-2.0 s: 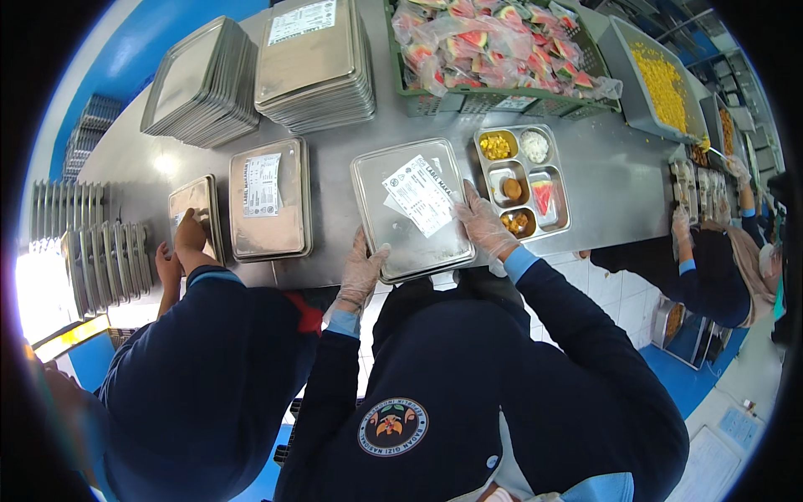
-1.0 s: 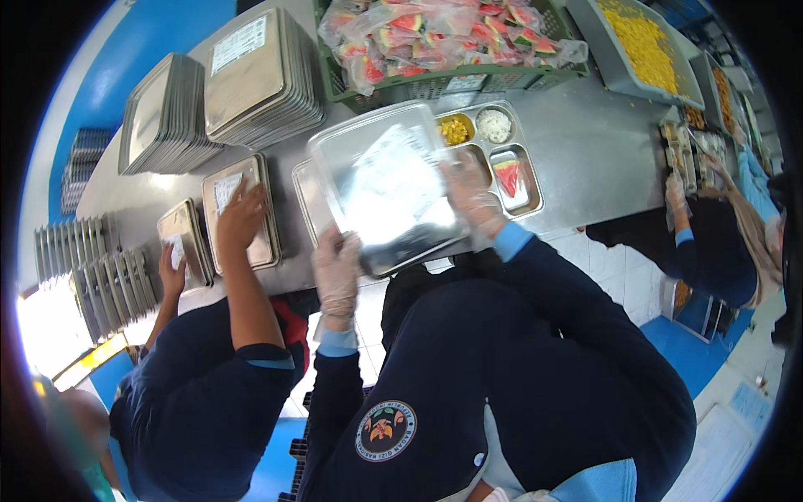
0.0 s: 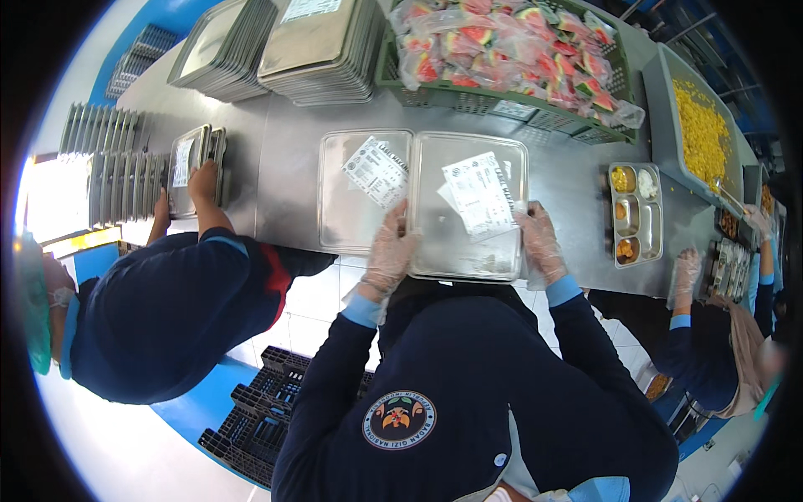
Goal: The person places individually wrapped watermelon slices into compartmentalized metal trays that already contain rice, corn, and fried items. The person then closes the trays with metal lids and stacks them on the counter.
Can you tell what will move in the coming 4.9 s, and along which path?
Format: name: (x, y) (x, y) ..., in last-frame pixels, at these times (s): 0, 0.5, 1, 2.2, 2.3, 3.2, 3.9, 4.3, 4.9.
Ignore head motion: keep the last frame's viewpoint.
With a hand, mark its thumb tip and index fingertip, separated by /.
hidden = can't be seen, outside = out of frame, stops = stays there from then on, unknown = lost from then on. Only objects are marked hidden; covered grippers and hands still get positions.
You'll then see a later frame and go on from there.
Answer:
metal lid with paper labels: (468, 206) (359, 184) (304, 156) (304, 156) (304, 156) (304, 156) (304, 156) hidden hidden
metal compartment tray with food: (636, 213) (636, 213) (636, 213) (636, 213) (636, 213) (616, 210) (624, 214) stops
wrapped watermelon slice: hidden hidden hidden hidden hidden (528, 29) (592, 86) (627, 239) (518, 226)
left hand: (416, 231)/(407, 201) (307, 208)/(305, 186) (332, 162)/(324, 131) (569, 58)/(560, 53) (566, 58)/(554, 52) (545, 31)/(539, 31) (601, 80)/(592, 68) (609, 226)/(603, 216) (553, 227)/(543, 219)
right hand: (513, 211)/(514, 211) (397, 194)/(417, 181) (377, 167)/(373, 174) (586, 235)/(579, 252) (596, 236)/(586, 251) (604, 237)/(589, 246) (643, 228)/(634, 222) (632, 236)/(632, 223) (641, 234)/(645, 236)

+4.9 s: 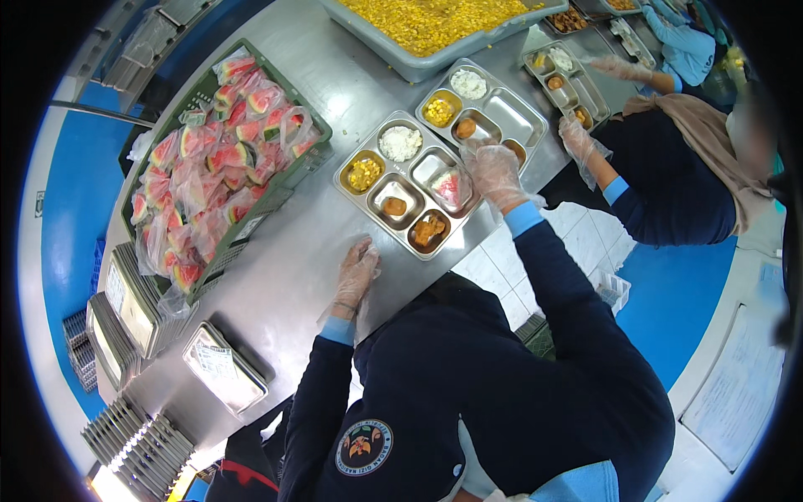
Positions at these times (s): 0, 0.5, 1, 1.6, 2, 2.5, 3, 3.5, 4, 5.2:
metal compartment tray with food: (406, 184) (353, 237) (309, 278) stops
metal compartment tray with food: (482, 118) (442, 187) (346, 251) stops
metal compartment tray with food: (567, 85) (567, 85) (567, 85) (567, 85) (567, 85) (567, 85) (567, 85) (459, 153) (427, 186) (427, 186)
wrapped watermelon slice: hidden hidden hidden (242, 122) (233, 140) (429, 238) (389, 253) stops
left hand: (374, 247)/(370, 240) (342, 285)/(330, 270) (286, 328)/(284, 319) (293, 338)/(290, 331) (279, 333)/(276, 323) (272, 313)/(271, 302) (270, 326)/(264, 318) (291, 322)/(286, 315) (289, 352)/(288, 342) (282, 329)/(278, 316)
right hand: (462, 155)/(471, 147) (407, 226)/(422, 215) (218, 126)/(235, 121) (236, 135)/(241, 128) (239, 132)/(269, 130) (427, 225)/(441, 233) (434, 195)/(454, 191) (427, 184)/(441, 184) (265, 138)/(291, 141) (272, 169)/(274, 167)

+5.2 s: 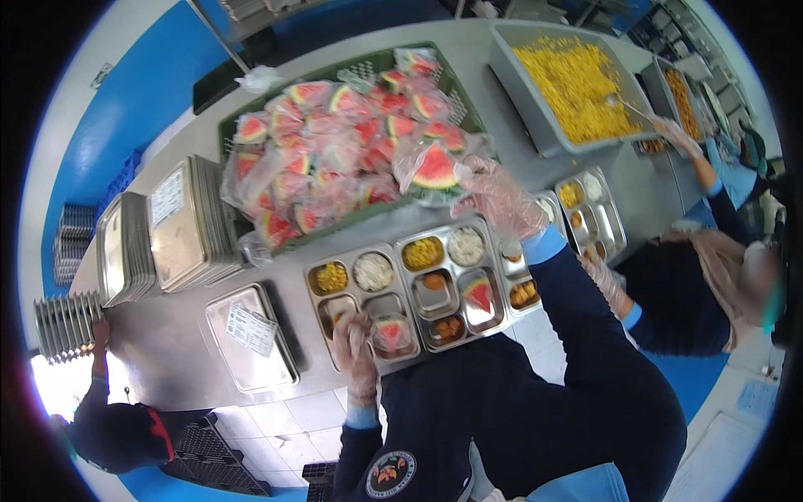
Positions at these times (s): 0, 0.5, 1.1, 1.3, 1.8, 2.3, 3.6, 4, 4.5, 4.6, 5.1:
metal compartment tray with food: (452, 284) (452, 284) (452, 284) (452, 284) (452, 284) (452, 284) (452, 284) (452, 284) (452, 284) (452, 284) (415, 288)
metal compartment tray with food: (529, 257) (529, 257) (529, 257) (529, 257) (529, 257) (529, 257) (529, 257) (529, 257) (529, 257) (529, 257) (498, 255)
wrapped watermelon slice: (433, 169) (492, 270) (460, 206) (389, 155) hidden hidden hidden hidden hidden hidden hidden
wrapped watermelon slice: hidden hidden hidden hidden hidden hidden (506, 284) (561, 270) (564, 251) (560, 254) (408, 301)
left hand: (355, 332)/(354, 318) (482, 285)/(471, 256) (456, 222)/(442, 199) (380, 166)/(370, 147) (354, 135)/(355, 125) (367, 137)/(361, 139) (495, 269)/(489, 250) (472, 299)/(469, 285) (456, 300)/(453, 284) (453, 300)/(451, 285) (425, 315)/(422, 298)
right hand: (464, 173)/(458, 173) (516, 267)/(516, 273) (532, 231)/(516, 231) (530, 225)/(517, 229) (511, 235)/(505, 240) (525, 242)/(521, 247) (526, 274)/(513, 267) (550, 264)/(544, 262) (552, 259)/(550, 259) (547, 265)/(548, 266) (536, 248)/(537, 242)

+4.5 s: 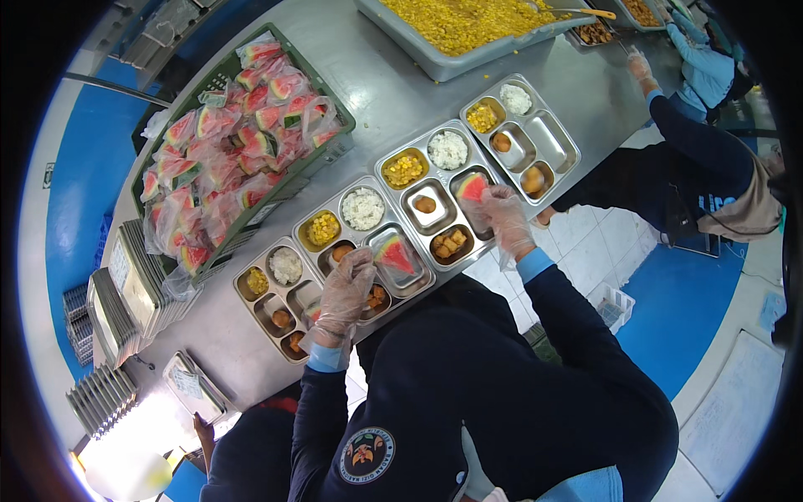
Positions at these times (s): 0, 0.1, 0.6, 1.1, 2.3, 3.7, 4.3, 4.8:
metal compartment tray with food: (365, 246) (365, 246) (334, 266) (249, 348) stops
metal compartment tray with food: (443, 195) (443, 195) (410, 208) (290, 287) (286, 296) stops
metal compartment tray with food: (521, 139) (521, 139) (521, 139) (520, 140) (365, 245) stops
wrapped watermelon slice: (472, 190) (471, 193) (311, 286) stops
wrapped watermelon slice: hidden hidden hidden hidden hidden (243, 101) (358, 242) (400, 248)
left hand: (371, 270)/(367, 253) (368, 271)/(365, 255) (343, 294)/(337, 277) (353, 312)/(349, 299) (259, 108)/(261, 112) (232, 113)/(235, 115) (327, 231)/(327, 215) (321, 323)/(319, 309)
right hand: (481, 194)/(481, 193) (478, 202)/(483, 201) (457, 186)/(461, 177) (474, 150)/(479, 139) (410, 224)/(412, 219) (438, 224)/(438, 211) (358, 237)/(349, 212) (394, 250)/(401, 228)

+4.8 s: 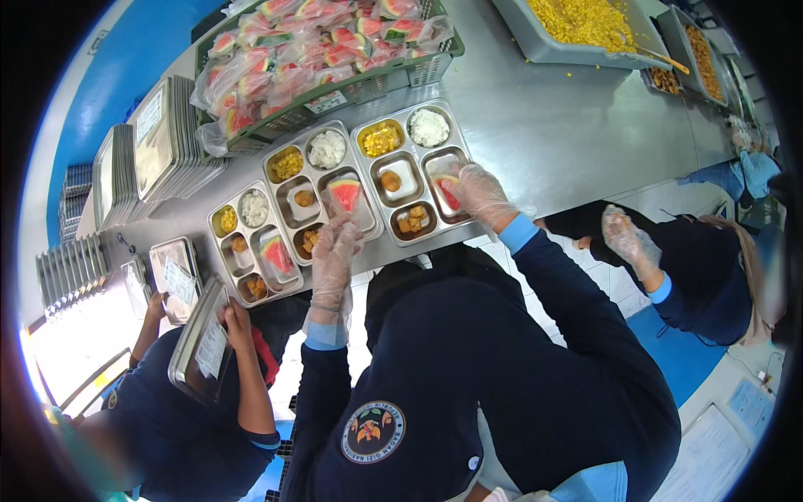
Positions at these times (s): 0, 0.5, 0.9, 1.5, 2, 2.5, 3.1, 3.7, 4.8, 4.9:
metal compartment tray with food: (415, 172) (415, 172) (415, 172) (415, 172) (415, 172) (415, 172) (415, 172) (415, 172) (405, 156) (402, 156)
left hand: (351, 227)/(351, 216) (332, 286)/(332, 273) (319, 286)/(320, 275) (351, 303)/(351, 295) (353, 314)/(352, 310) (355, 293)/(355, 287) (349, 301)/(349, 295) (352, 295)/(354, 296) (329, 259)/(323, 259) (333, 259)/(327, 257)
right hand: (445, 187)/(455, 171) (427, 300)/(433, 303) (469, 310)/(473, 313) (318, 244)/(320, 241) (325, 246)/(323, 243) (326, 229)/(328, 230) (493, 274)/(497, 272) (517, 223)/(515, 224) (457, 162)/(451, 152) (453, 160)/(446, 151)

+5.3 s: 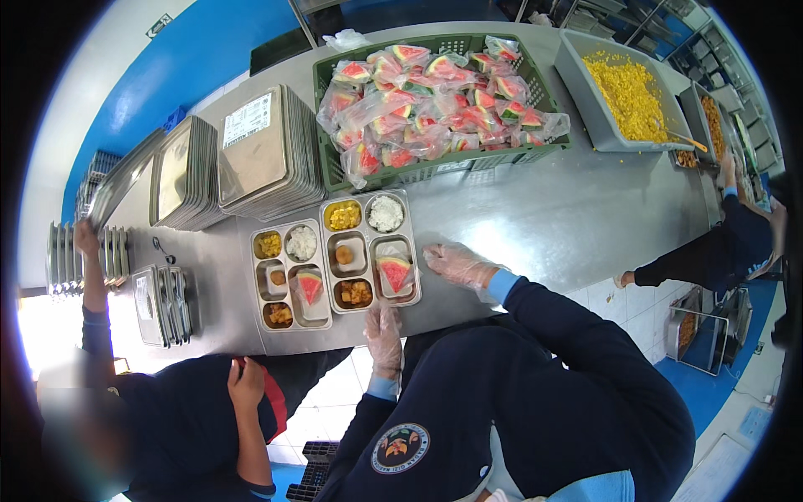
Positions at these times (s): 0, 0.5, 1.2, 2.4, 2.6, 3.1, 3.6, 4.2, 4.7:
wrapped watermelon slice: (360, 162) (319, 162) (445, 244) (469, 272) (475, 283) (461, 282) (437, 248) (458, 266) (461, 278)
wrapped watermelon slice: hidden hidden hidden hidden (424, 105) (445, 83) (462, 189) (474, 283) (467, 297)
left hand: (386, 304)/(377, 297) (313, 140)/(320, 139) (470, 187)/(468, 183) (484, 264)/(480, 264) (480, 282)/(475, 282) (461, 284)/(462, 283) (445, 261)/(439, 231) (469, 267)/(465, 250) (462, 282)/(456, 263)
right hand: (428, 257)/(429, 250) (501, 255)/(493, 263) (538, 223)/(518, 203) (452, 114)/(445, 90) (404, 97)/(393, 73) (463, 83)/(454, 69) (483, 196)/(469, 170) (424, 135)/(422, 112) (429, 48)/(422, 51)

